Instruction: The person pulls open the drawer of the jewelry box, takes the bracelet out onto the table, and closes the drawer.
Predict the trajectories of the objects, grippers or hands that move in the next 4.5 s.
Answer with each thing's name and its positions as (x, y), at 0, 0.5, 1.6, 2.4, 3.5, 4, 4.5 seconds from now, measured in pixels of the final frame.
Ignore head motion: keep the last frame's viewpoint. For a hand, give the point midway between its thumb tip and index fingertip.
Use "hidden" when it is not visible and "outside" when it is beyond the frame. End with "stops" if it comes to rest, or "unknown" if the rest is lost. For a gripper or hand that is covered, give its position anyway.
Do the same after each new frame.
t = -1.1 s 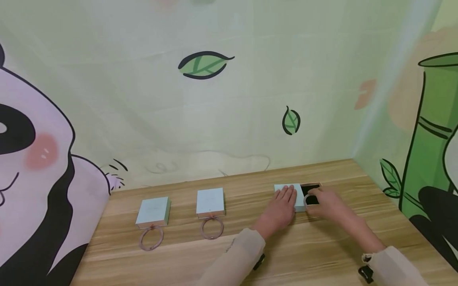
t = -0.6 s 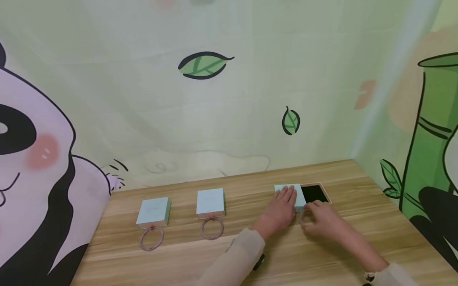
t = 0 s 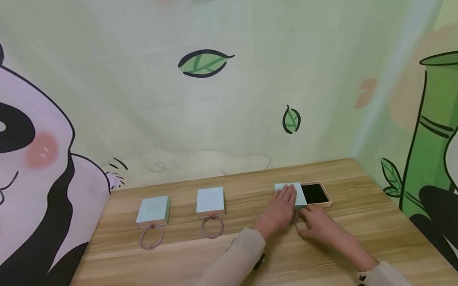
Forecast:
right hand: (290, 219) (290, 217) (318, 191) (314, 191) (295, 195) (296, 194) (305, 193)

